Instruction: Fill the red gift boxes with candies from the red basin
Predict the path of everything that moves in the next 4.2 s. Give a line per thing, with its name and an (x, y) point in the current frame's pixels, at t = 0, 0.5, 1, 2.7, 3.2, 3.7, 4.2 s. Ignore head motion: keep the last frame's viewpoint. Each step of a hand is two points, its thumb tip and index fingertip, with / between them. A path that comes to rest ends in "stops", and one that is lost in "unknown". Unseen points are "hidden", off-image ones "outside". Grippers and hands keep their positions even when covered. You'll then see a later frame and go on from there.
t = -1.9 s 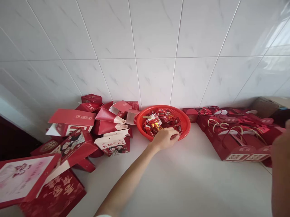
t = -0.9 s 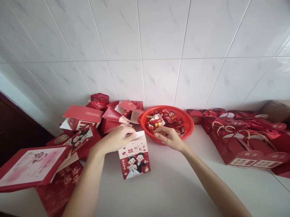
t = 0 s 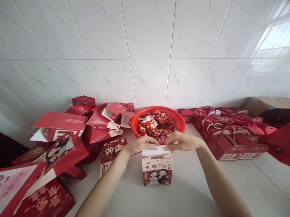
red gift box with bride and groom picture: (157, 168) (161, 156) stops
handful of red wrapped candies: hidden hidden (164, 123) (165, 124) (168, 118) (167, 118) (163, 119)
left hand: (159, 148)/(158, 150) (167, 132)/(166, 136) unknown
right hand: (164, 149)/(173, 153) (169, 142)/(174, 147) (163, 123)/(165, 126) (165, 126)/(167, 126) (167, 115)/(171, 118) (167, 115)/(171, 118) (164, 116)/(166, 118)

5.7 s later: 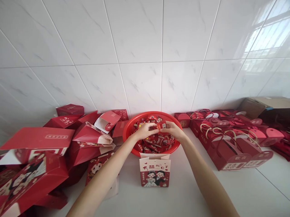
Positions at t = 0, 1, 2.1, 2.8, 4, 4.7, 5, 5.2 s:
handful of red wrapped candies: (161, 127) (163, 125) (166, 124) (169, 122) (171, 122) stops
left hand: (160, 130)/(159, 129) (160, 126)/(161, 127) (157, 125)/(159, 125) (162, 136)/(161, 136) (161, 132)/(161, 130) (161, 133)/(162, 128) (162, 129)/(162, 128) (161, 120)/(158, 125)
right hand: (158, 130)/(159, 126) (161, 123)/(162, 125) (164, 120)/(166, 119) (168, 119)/(173, 118) (169, 117)/(173, 118) stops

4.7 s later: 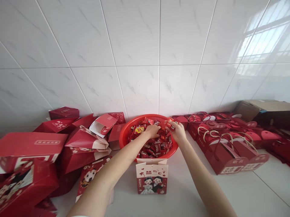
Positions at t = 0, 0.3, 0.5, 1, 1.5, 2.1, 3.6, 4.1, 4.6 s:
handful of red wrapped candies: (169, 125) (169, 124) (169, 124) (164, 128) (168, 128) (168, 128) (178, 129) (171, 142) (158, 154)
left hand: (158, 136)/(160, 131) (160, 132)/(160, 132) (159, 123)/(156, 128) (159, 120)/(157, 124) (152, 144)/(153, 140) (147, 139)/(149, 138) (148, 142)/(145, 139) (156, 165)/(151, 165) (156, 179)/(154, 161)
right hand: (167, 121)/(171, 121) (167, 121)/(171, 121) (167, 120)/(170, 121) (162, 122)/(163, 122) (166, 121)/(167, 122) (166, 121)/(167, 122) (167, 127)/(165, 127) (159, 142)/(163, 146) (150, 154)/(156, 159)

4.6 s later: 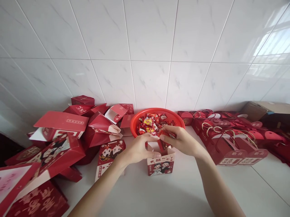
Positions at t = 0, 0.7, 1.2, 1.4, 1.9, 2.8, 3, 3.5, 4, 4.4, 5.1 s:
red gift box with bride and groom picture: (161, 160) (160, 161) (160, 161) (160, 161) (160, 160) (162, 157) (157, 147) (161, 148) (161, 149) (163, 148) (205, 135)
handful of red wrapped candies: (167, 136) (162, 141) (162, 143) (166, 137) (171, 136) hidden hidden hidden hidden hidden hidden
left hand: (163, 156)/(161, 144) (161, 151)/(155, 149) (161, 158)/(159, 145) (162, 158)/(161, 143) (161, 158)/(160, 141) (157, 149)/(160, 143) (151, 133)/(154, 129) (153, 131)/(153, 116) (152, 132)/(155, 129) (154, 130)/(156, 125) (162, 133)/(162, 130)
right hand: (160, 135)/(164, 140) (162, 138)/(155, 138) (159, 137)/(154, 139) (158, 137)/(155, 137) (165, 130)/(167, 133) (170, 126)/(170, 126) (167, 129)/(164, 122) (165, 127)/(163, 128) (166, 125)/(166, 132) (166, 127)/(167, 131) (222, 121)/(219, 126)

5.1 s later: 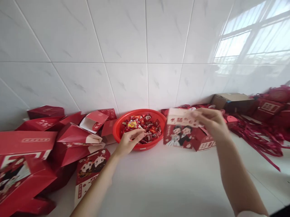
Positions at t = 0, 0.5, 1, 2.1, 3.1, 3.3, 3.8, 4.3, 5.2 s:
red gift box with bride and groom picture: (181, 128) (247, 131) hidden (221, 134) stops
red gift box with two cartoon faces: hidden hidden hidden (82, 142) (88, 149) (84, 137) (127, 146) (139, 177) (142, 169)
left hand: (145, 135)/(146, 131) (146, 137)/(146, 135) (146, 140)/(147, 138) (84, 131)/(80, 129) (85, 141)/(83, 143) (72, 141)/(68, 138) (117, 134)/(116, 125) (154, 162)/(145, 131) (141, 151)/(150, 145)
right hand: (193, 114)/(192, 118) (253, 120)/(257, 127) unknown

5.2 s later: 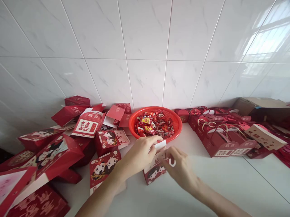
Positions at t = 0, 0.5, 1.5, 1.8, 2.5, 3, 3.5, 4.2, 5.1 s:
small bunch of red wrapped candies: hidden hidden hidden hidden (162, 121) (164, 116) (159, 120) (156, 121) (157, 117)
left hand: (156, 145)/(165, 142) (161, 149)/(163, 153) (156, 140)/(151, 149) (156, 135)/(156, 142) (154, 143)/(156, 137) (156, 140)/(160, 140) (160, 124)/(159, 120) (157, 122)/(156, 118) (154, 120)/(155, 115)
right hand: (161, 157)/(165, 160) (165, 151)/(167, 160) (160, 132)/(160, 127) (162, 140)/(157, 135) (160, 121)/(163, 121) (164, 116)/(166, 117) (163, 116)/(165, 118) (158, 124)/(160, 125) (158, 121)/(162, 118)

